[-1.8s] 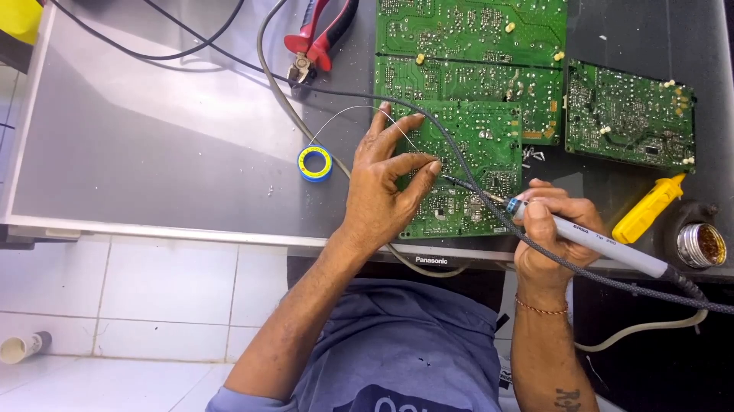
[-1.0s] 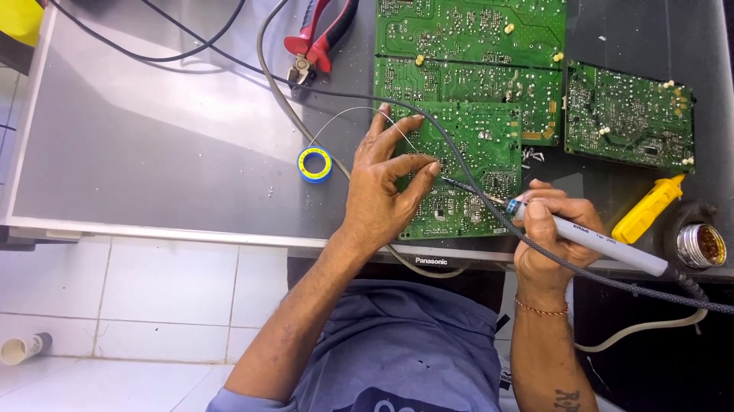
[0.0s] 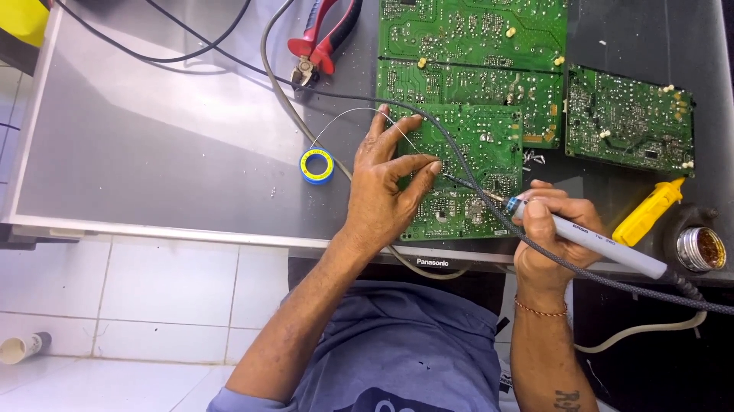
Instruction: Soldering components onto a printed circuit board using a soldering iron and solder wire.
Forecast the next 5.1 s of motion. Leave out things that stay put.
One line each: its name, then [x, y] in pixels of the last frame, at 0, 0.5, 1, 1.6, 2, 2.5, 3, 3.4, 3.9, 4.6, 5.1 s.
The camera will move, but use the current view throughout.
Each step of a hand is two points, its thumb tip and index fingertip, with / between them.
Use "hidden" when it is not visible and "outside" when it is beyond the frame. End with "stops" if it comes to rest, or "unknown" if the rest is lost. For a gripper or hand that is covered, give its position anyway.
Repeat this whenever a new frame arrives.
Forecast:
grey soldering iron: [573, 232] [571, 233] [572, 235] [572, 233] [573, 233] [572, 233] [579, 235] [633, 250] [631, 256] [625, 256] [622, 255]
thin silver solder wire strand: [377, 110] [378, 111] [379, 112] [379, 112] [379, 113] [380, 113] [382, 111] [390, 119] [395, 128] [400, 130] [378, 129]
left hand: [438, 167]/[440, 164] [440, 168]/[440, 164] [440, 169]/[441, 164] [441, 169]/[441, 165] [441, 169]/[442, 164] [441, 168]/[441, 166] [433, 159]/[432, 153] [431, 158]/[429, 157] [431, 160]/[428, 169] [433, 160]/[434, 159] [412, 177]/[410, 173]
right hand: [536, 204]/[543, 209] [536, 205]/[542, 210] [537, 207]/[542, 212] [534, 205]/[541, 209] [534, 206]/[541, 210] [531, 203]/[538, 208] [536, 204]/[543, 209] [600, 224]/[600, 227] [596, 230]/[596, 233] [584, 228]/[589, 233] [585, 226]/[588, 230]

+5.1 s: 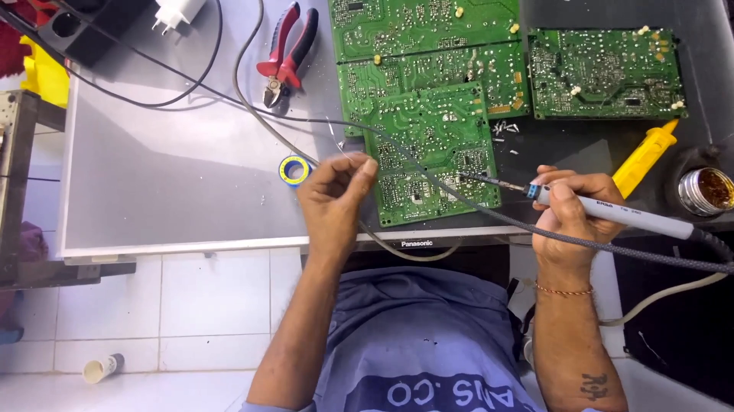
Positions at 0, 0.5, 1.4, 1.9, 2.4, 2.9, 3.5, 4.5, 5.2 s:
grey soldering iron: [596, 208] [572, 210] [574, 210] [569, 210] [569, 211] [570, 212] [581, 215] stops
thin silver solder wire strand: [330, 128] [355, 132] [362, 133] [363, 134] [363, 134] [363, 133] [366, 132] [372, 135] [372, 135]
left hand: [371, 166]/[368, 163] [413, 179]/[408, 180] [416, 183]/[414, 183] [420, 183]/[418, 182] [421, 181]/[419, 180] [421, 180]/[419, 179] [424, 180]/[422, 178] [432, 183]/[427, 181] [432, 183]/[427, 181]
right hand: [555, 185]/[560, 189] [531, 188]/[538, 193] [532, 189]/[539, 193] [527, 188]/[534, 193] [528, 188]/[534, 192] [529, 189]/[535, 193] [541, 193]/[548, 196] stops

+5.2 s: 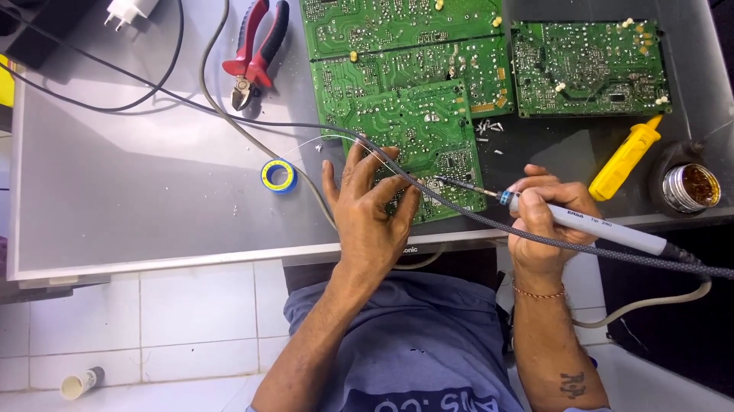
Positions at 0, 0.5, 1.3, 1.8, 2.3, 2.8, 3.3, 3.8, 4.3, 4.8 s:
grey soldering iron: [571, 219] [577, 217] [570, 218] [571, 218] [593, 209] [582, 201] [585, 197] [577, 198] stops
thin silver solder wire strand: [351, 138] [329, 142] [353, 140] [351, 139] [313, 157] [297, 154] [300, 156] [326, 151] [299, 152] [286, 133]
left hand: [416, 188]/[411, 186] [384, 183]/[381, 183] [417, 190]/[411, 186] [416, 187]/[411, 185] [366, 196]/[363, 195] [314, 214]/[316, 215] [327, 213]/[328, 213] [335, 209]/[336, 196] [323, 201]/[315, 195] [323, 186]/[314, 184]
right hand: [529, 196]/[533, 202] [537, 194]/[544, 202] [528, 194]/[532, 201] [528, 195]/[536, 200] [555, 194]/[565, 203] [550, 188]/[551, 196] stops

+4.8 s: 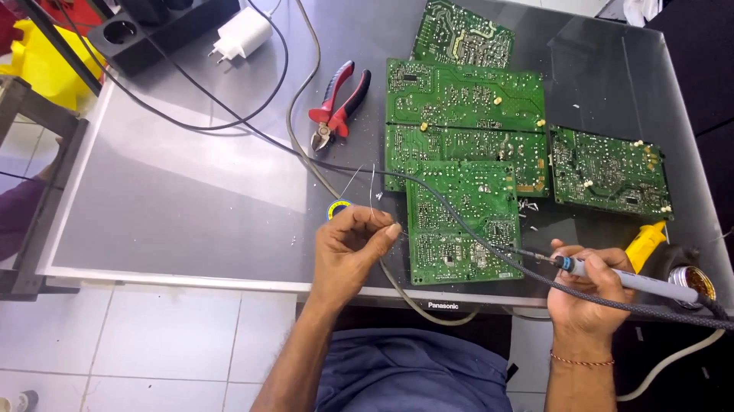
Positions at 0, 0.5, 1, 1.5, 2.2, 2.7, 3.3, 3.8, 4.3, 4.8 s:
grey soldering iron: [615, 276] [625, 236] [590, 207] [584, 208] [579, 208] [576, 206] [577, 206] [576, 206] [576, 205] [633, 200]
thin silver solder wire strand: [373, 177] [391, 157] [392, 144] [390, 143] [392, 144] [391, 144] [391, 144] [391, 145] [392, 145] [386, 140]
left hand: [397, 230]/[388, 226] [448, 199]/[440, 202] [451, 176]/[445, 175] [446, 181]/[440, 177] [446, 184]/[443, 180] [444, 181]/[441, 175] [447, 182]/[442, 177] [447, 180]/[442, 176] [447, 181]/[441, 177] [440, 170]/[436, 169]
right hand: [589, 263]/[586, 273] [584, 216]/[590, 221] [551, 190]/[553, 195] [545, 191]/[549, 197] [541, 191]/[544, 194] [536, 187]/[540, 188] [536, 188]/[541, 189] [537, 188]/[543, 188] [536, 187]/[539, 189] [598, 182]/[602, 194]

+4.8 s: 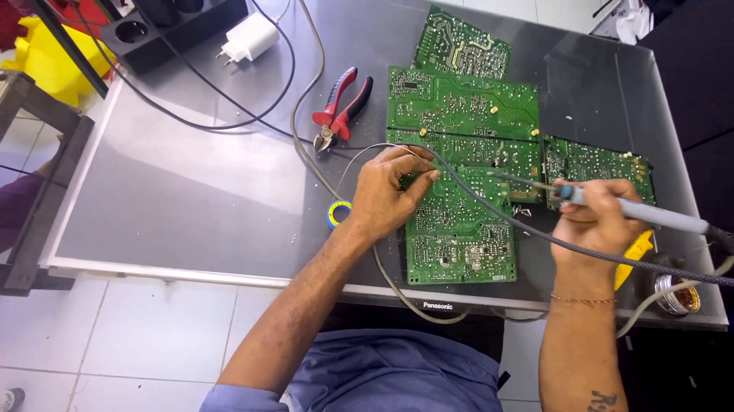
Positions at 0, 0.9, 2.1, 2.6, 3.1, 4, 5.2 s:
grey soldering iron: [622, 207] [616, 262] [608, 292] [609, 293] [606, 294] stops
blue and yellow solder spool: [339, 214] [339, 214] [339, 214] [339, 214] [339, 214] [322, 225] [286, 205]
thin silver solder wire strand: [387, 144] [378, 163] [392, 181] [392, 181] [392, 181] [383, 199] [301, 244]
left hand: [439, 174]/[435, 173] [407, 197]/[408, 204] unknown
right hand: [589, 189]/[592, 201] [593, 243]/[591, 242] [580, 278]/[581, 276] [577, 275]/[574, 274] [575, 275]/[572, 276] [578, 274]/[577, 277] [572, 271]/[572, 270]

